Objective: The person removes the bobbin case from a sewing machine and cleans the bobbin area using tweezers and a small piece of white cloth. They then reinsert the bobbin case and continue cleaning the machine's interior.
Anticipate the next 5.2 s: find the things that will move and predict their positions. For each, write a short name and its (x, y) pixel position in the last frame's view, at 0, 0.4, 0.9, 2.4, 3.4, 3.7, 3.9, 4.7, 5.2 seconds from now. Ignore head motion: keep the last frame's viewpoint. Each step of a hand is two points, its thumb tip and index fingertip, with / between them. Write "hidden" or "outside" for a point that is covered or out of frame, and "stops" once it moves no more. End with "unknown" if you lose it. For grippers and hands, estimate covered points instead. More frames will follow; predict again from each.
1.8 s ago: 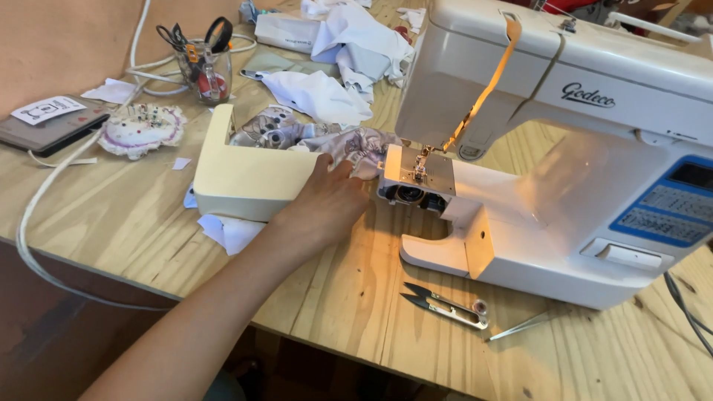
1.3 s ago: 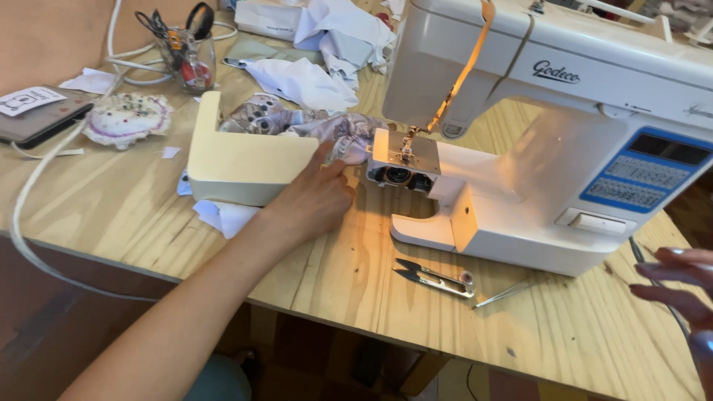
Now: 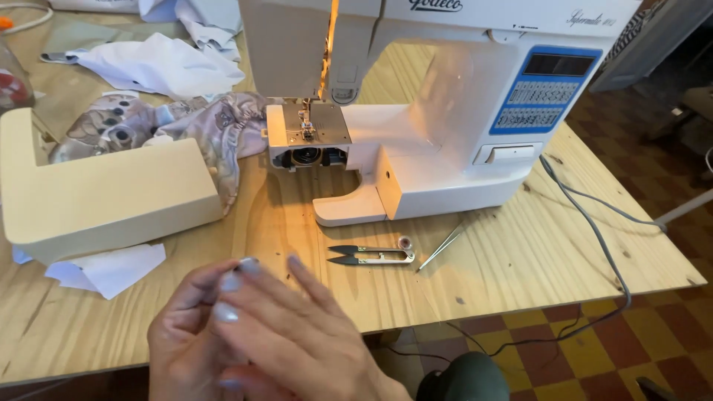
metal bobbin case: (239, 267) (212, 300) (313, 315) (302, 340) (300, 311) (305, 313) (292, 321) (284, 337) (278, 357)
small thread bobbin: (405, 242) (404, 245) (402, 251) (403, 290) (368, 278) (357, 287) (348, 296) (325, 321) hidden
left hand: (220, 307)/(229, 267) (203, 323)/(215, 284) (306, 332)/(316, 290) (302, 371)/(297, 312) (301, 332)/(293, 285) (307, 335)/(301, 284) (301, 343)/(292, 295) (308, 352)/(281, 313) (281, 376)/(281, 328)
right hand: (236, 369)/(224, 339) (441, 264)/(392, 253) (397, 269)/(393, 254) (417, 309)/(399, 274) (368, 286)/(352, 258) (367, 282)/(327, 285) (362, 282)/(323, 309) (339, 305)/(331, 323) (304, 372)/(312, 371)

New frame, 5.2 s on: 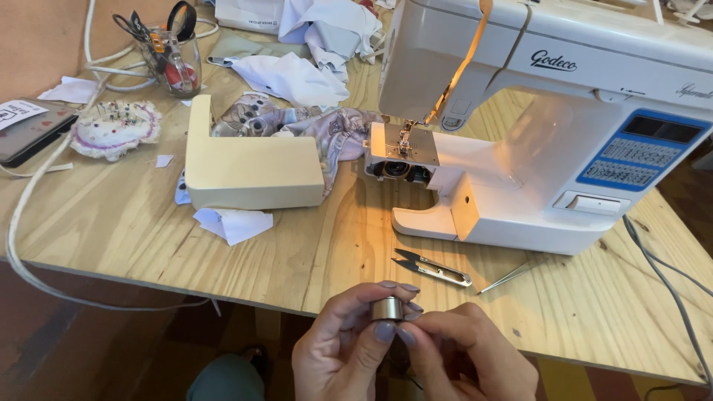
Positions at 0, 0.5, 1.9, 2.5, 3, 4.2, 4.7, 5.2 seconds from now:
metal bobbin case: (387, 310) (372, 302) (407, 341) (388, 193) (394, 173) (404, 169) (398, 170) hidden
left hand: (390, 322)/(390, 290) (369, 310)/(369, 282) (409, 342)/(405, 308) (387, 200)/(381, 183) (381, 188)/(385, 167) (392, 197)/(395, 167) (383, 198)/(389, 167) (385, 200)/(390, 169)
right hand: (404, 327)/(409, 329) (444, 373)/(417, 369) (353, 254)/(354, 281) (395, 213)/(398, 192) (393, 178)/(400, 171) (413, 170)/(423, 184) (416, 162)/(432, 150) (419, 167)/(424, 162)

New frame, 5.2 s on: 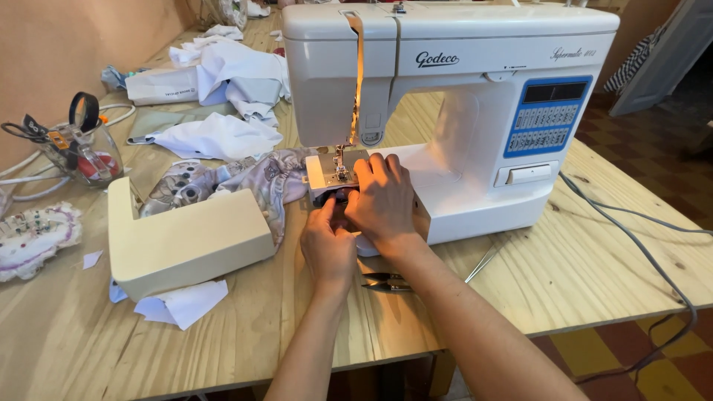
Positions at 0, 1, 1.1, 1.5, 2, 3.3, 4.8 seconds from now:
left hand: (335, 231)/(332, 199) (340, 240)/(339, 199) (339, 238)/(340, 200) (342, 237)/(342, 202) (346, 204)/(314, 180) (355, 210)/(346, 158) (320, 237)/(307, 181)
right hand: (358, 189)/(361, 183) (357, 194)/(362, 183) (357, 193)/(362, 182) (359, 195)/(363, 181) (390, 264)/(387, 231) (404, 262)/(410, 252) (392, 264)/(388, 250)

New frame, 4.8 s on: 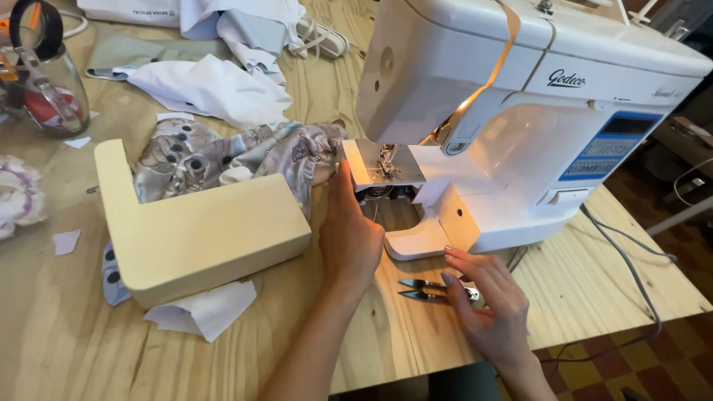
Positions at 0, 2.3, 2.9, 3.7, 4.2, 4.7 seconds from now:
long metal tweezers: (517, 258) hidden (488, 335) (408, 209) (409, 207) (410, 204)
small white cloth scrap: (203, 311) (375, 309) (403, 332) hidden hidden hidden
left hand: (355, 231)/(344, 164) (363, 311)/(349, 296) (419, 322)/(394, 291) (389, 307)/(387, 291) (389, 309)/(388, 295) (394, 308)/(394, 298)

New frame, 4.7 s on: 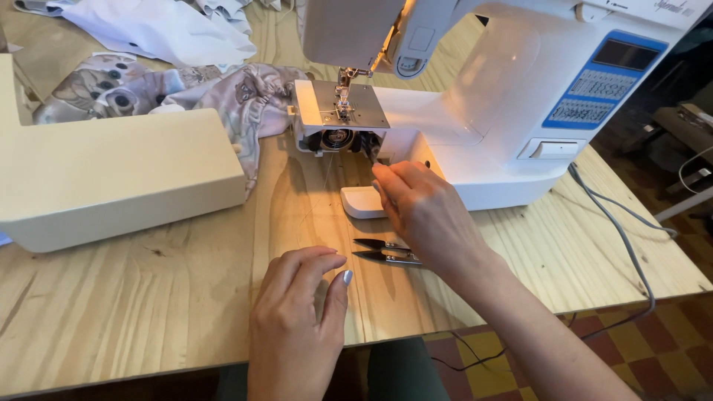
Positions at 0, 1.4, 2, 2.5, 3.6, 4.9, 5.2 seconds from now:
long metal tweezers: (373, 159) (396, 169) (382, 161) (401, 169) (479, 249) (491, 285) (502, 266)
small white cloth scrap: hidden hidden hidden hidden (363, 207) (389, 281) (402, 305)
left hand: (341, 275)/(343, 263) (347, 269)/(351, 267) (346, 264)/(350, 263) (347, 265)/(349, 262) (328, 257)/(325, 219) (388, 249)/(393, 180) (392, 309)/(438, 217)
right hand: (383, 188)/(375, 171) (412, 205)/(404, 179) (393, 192)/(389, 171) (404, 172)/(397, 163) (492, 257)/(475, 242) (538, 281)/(509, 274) (544, 260)/(518, 259)

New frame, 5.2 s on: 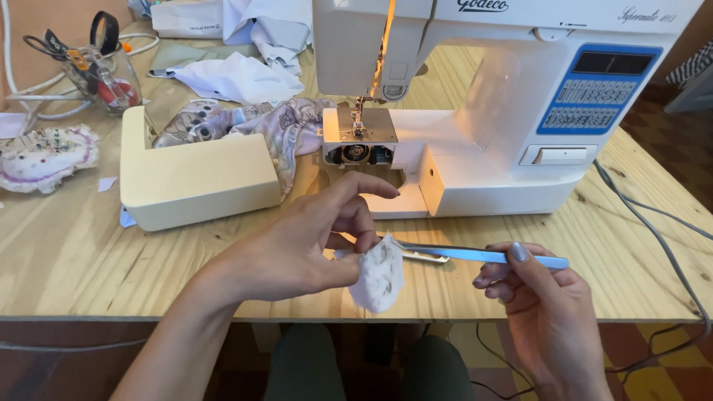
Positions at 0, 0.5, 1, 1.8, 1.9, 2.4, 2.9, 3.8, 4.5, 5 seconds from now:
long metal tweezers: (481, 255) (450, 272) (486, 290) (465, 266) (476, 273) (489, 276) (471, 263) (466, 262) (463, 258) (457, 256)
small white cloth scrap: (378, 275) (354, 281) (369, 259) (372, 264) (368, 266) (360, 267) (370, 270) (370, 268) (355, 264) (354, 266)
left hand: (353, 266)/(396, 201) (348, 266)/(382, 204) (355, 239)/(371, 187) (361, 263)/(378, 212) (360, 260)/(379, 212) (350, 258)/(370, 210) (349, 257)/(362, 209) (341, 254)/(358, 208) (333, 253)/(352, 206) (339, 252)/(354, 208)
right hand: (518, 249)/(497, 249) (488, 259)/(470, 261) (509, 301)/(494, 283) (506, 268)/(481, 263) (517, 276)/(489, 267) (535, 272)/(509, 270) (513, 253)/(487, 255) (502, 250)/(476, 253) (502, 245)/(477, 250) (495, 244)/(474, 247)

